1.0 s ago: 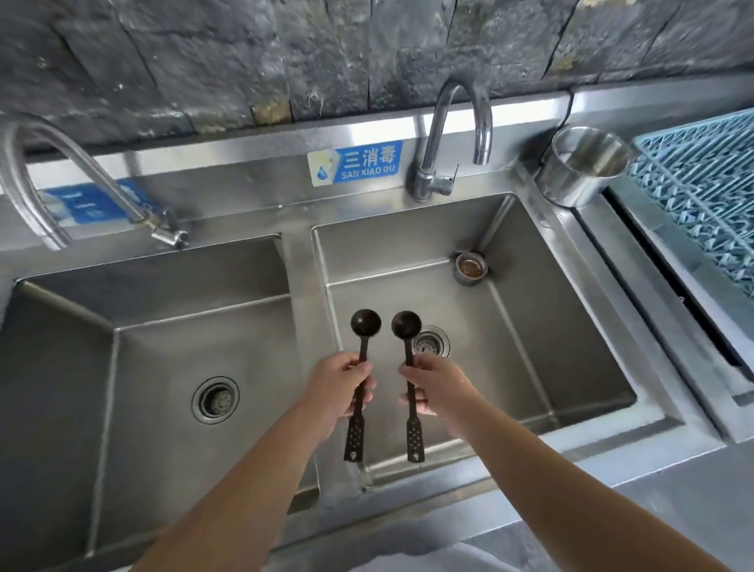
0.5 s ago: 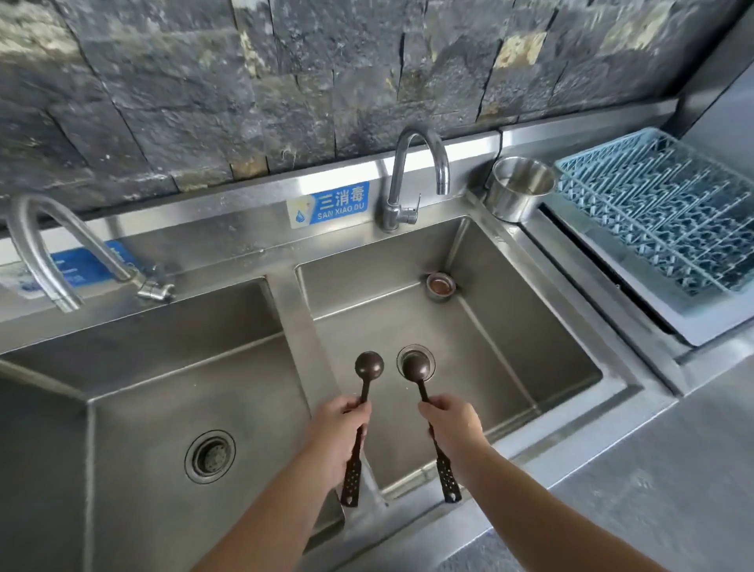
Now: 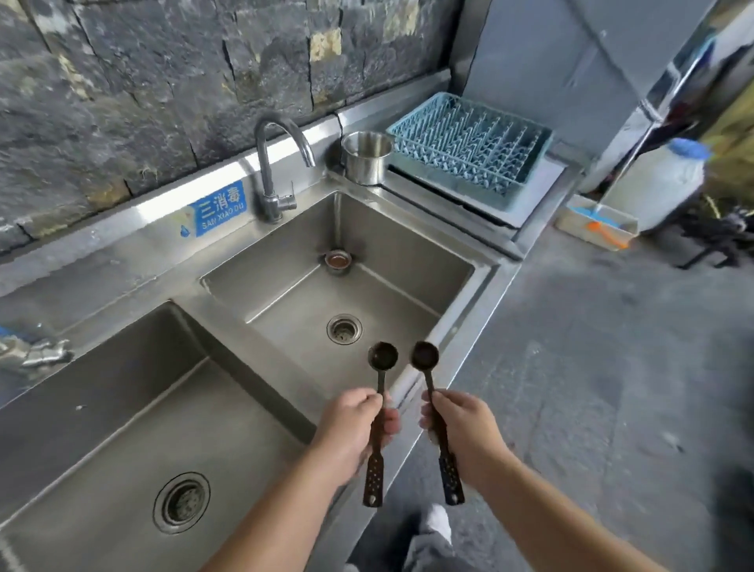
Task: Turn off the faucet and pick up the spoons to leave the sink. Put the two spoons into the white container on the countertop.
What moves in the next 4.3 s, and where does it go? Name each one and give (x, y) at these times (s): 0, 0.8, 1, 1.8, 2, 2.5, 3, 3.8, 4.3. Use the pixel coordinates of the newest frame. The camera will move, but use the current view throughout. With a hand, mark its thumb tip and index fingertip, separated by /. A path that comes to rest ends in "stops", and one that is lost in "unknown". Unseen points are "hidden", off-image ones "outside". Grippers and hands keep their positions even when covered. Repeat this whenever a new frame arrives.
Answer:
dark brown long-handled measuring spoon: (378, 425) outside hidden hidden hidden hidden hidden hidden hidden
dark brown long-handled measuring spoon: (438, 422) outside hidden hidden hidden hidden hidden hidden hidden
left hand: (378, 400)/(393, 404) outside unknown
right hand: (434, 401)/(419, 404) outside unknown

